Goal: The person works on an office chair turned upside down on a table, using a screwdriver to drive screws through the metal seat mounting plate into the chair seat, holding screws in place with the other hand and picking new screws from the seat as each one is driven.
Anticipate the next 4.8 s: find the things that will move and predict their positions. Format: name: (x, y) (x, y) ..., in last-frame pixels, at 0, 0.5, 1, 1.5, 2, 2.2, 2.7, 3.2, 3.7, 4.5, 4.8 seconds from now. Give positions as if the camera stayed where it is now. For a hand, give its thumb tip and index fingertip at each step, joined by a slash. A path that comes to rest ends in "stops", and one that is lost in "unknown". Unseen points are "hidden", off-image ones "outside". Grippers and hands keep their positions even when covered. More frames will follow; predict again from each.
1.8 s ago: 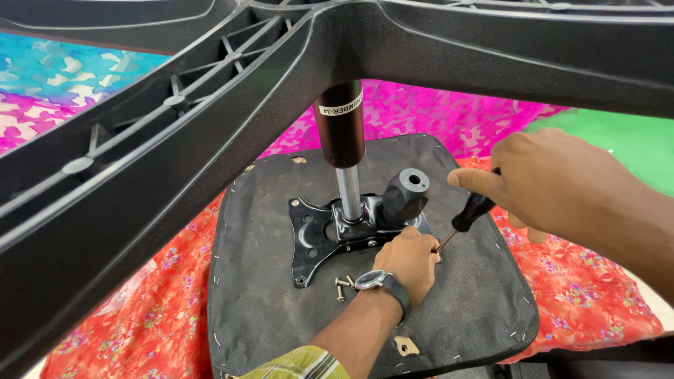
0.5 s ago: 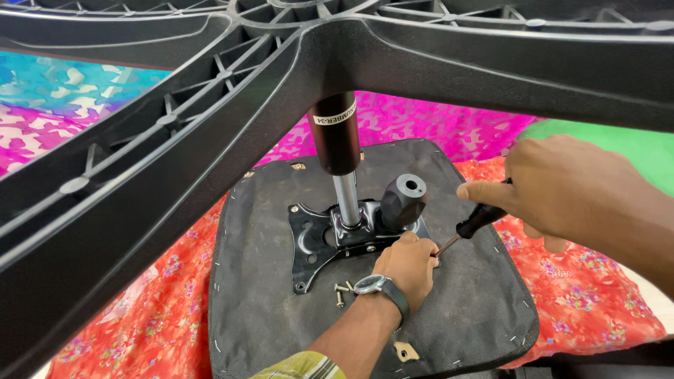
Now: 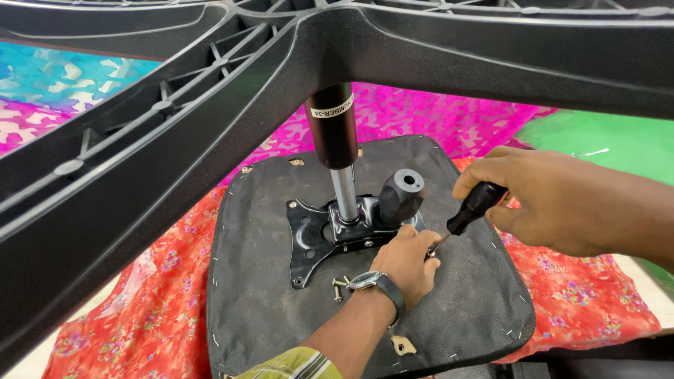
black-handled screwdriver: (467, 215) (461, 215) (467, 215) (459, 212) (460, 210) (469, 211) (451, 206) (459, 210) (468, 208) (462, 212) (467, 214)
left hand: (434, 262)/(437, 244) (437, 254)/(431, 252) (446, 259)/(426, 254) (436, 258)/(440, 257) (442, 259)/(432, 259) (440, 263)/(436, 254) (437, 258)/(440, 258) (445, 259)/(434, 259) (438, 260)/(442, 246) (439, 257)/(439, 254) (442, 255)/(435, 256)
right hand: (485, 221)/(462, 196) (468, 200)/(499, 199) (469, 192)/(490, 184) (487, 212)/(469, 188) (463, 177)/(520, 204) (473, 184)/(490, 180) (470, 205)/(454, 183) (453, 186)/(506, 203) (485, 214)/(464, 184) (465, 190)/(513, 210) (524, 217)/(509, 193)

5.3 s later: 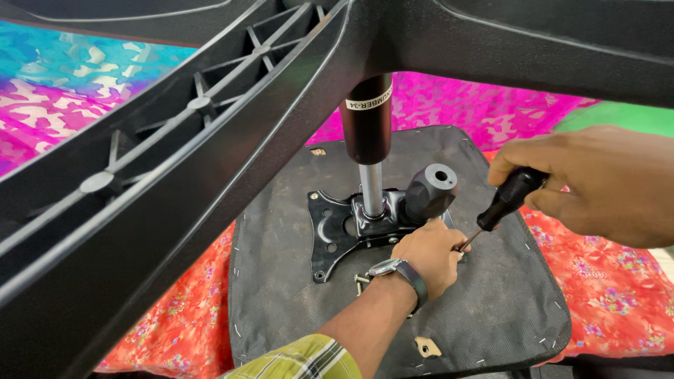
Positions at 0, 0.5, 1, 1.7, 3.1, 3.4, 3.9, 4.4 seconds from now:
right hand: (529, 204)/(503, 183) (503, 193)/(536, 197) (512, 164)/(594, 218) (501, 194)/(518, 184) (480, 183)/(546, 191) (495, 172)/(532, 192) (523, 180)/(511, 159) (489, 172)/(542, 183)

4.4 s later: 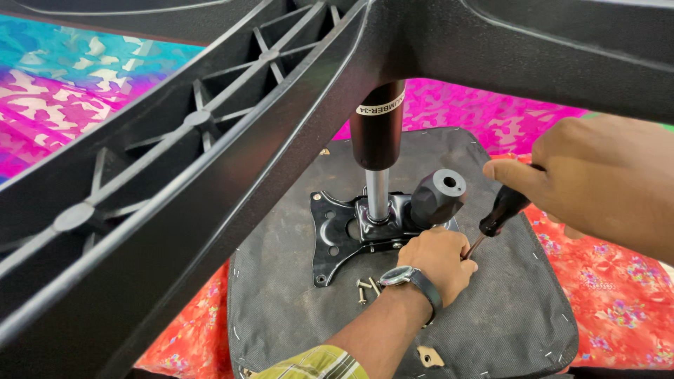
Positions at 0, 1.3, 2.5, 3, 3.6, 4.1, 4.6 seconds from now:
black-handled screwdriver: (497, 218) (506, 219) (499, 217) (514, 222) (503, 214) (504, 217) (506, 222)
right hand: (501, 180)/(556, 193) (543, 195)/(533, 186) (499, 170)/(570, 203) (517, 204)/(535, 180) (519, 185)/(535, 185) (552, 189)/(518, 170) (500, 198)/(530, 164)

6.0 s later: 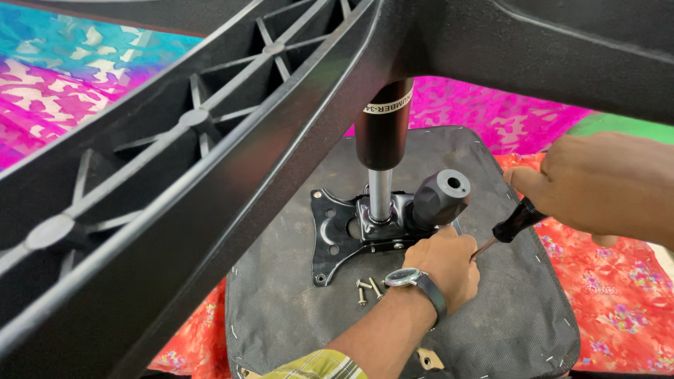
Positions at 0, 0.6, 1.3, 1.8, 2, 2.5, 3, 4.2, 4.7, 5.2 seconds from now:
black-handled screwdriver: (511, 226) (510, 216) (498, 220) (513, 215) (514, 219) (510, 223) (506, 221) (513, 221) (508, 224) (506, 227)
right hand: (508, 175)/(570, 208) (535, 196)/(529, 164) (510, 190)/(524, 202) (545, 202)/(545, 172) (558, 213)/(531, 182) (526, 217)/(557, 199) (539, 199)/(522, 184) (546, 208)/(554, 192) (511, 178)/(593, 214) (519, 186)/(526, 188)

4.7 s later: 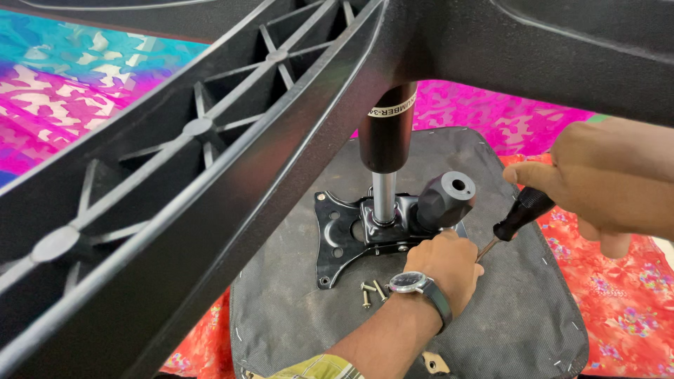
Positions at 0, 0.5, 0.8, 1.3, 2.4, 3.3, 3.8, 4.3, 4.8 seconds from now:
black-handled screwdriver: (512, 223) (511, 227) (523, 233) (514, 226) (514, 233) (511, 220) (510, 228) (507, 231) (506, 221)
left hand: (482, 269)/(463, 267) (481, 268)/(466, 265) (483, 266)/(461, 257) (476, 273)/(468, 254) (474, 275)/(467, 258) (479, 275)/(469, 260) (468, 265)/(473, 258) (473, 267)/(469, 262) (476, 268)/(460, 263)
right hand: (515, 177)/(599, 213) (523, 185)/(530, 187) (523, 187)/(597, 225) (519, 201)/(536, 202) (522, 226)/(563, 207) (541, 218)/(525, 183) (516, 218)/(576, 223) (505, 192)/(579, 233) (530, 213)/(502, 186)

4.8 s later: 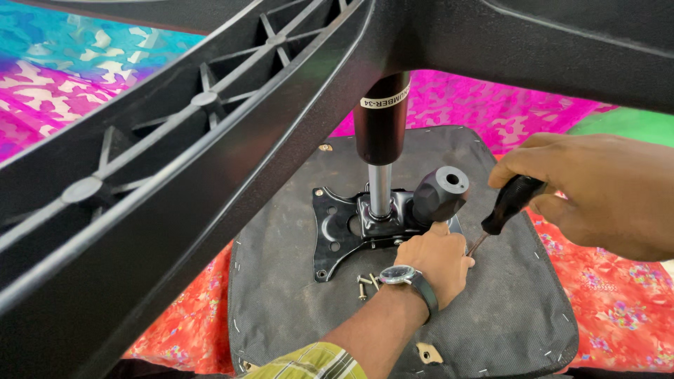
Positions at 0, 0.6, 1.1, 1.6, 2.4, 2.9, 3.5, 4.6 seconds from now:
black-handled screwdriver: (500, 215) (500, 214) (505, 230) (503, 219) (499, 224) (510, 231) (502, 216) (497, 213)
right hand: (523, 207)/(496, 181) (508, 180)/(569, 189) (506, 183)/(586, 244) (531, 215)/(506, 178) (487, 178)/(572, 236) (518, 212)/(527, 186) (506, 196)/(536, 188) (517, 214)/(500, 174)

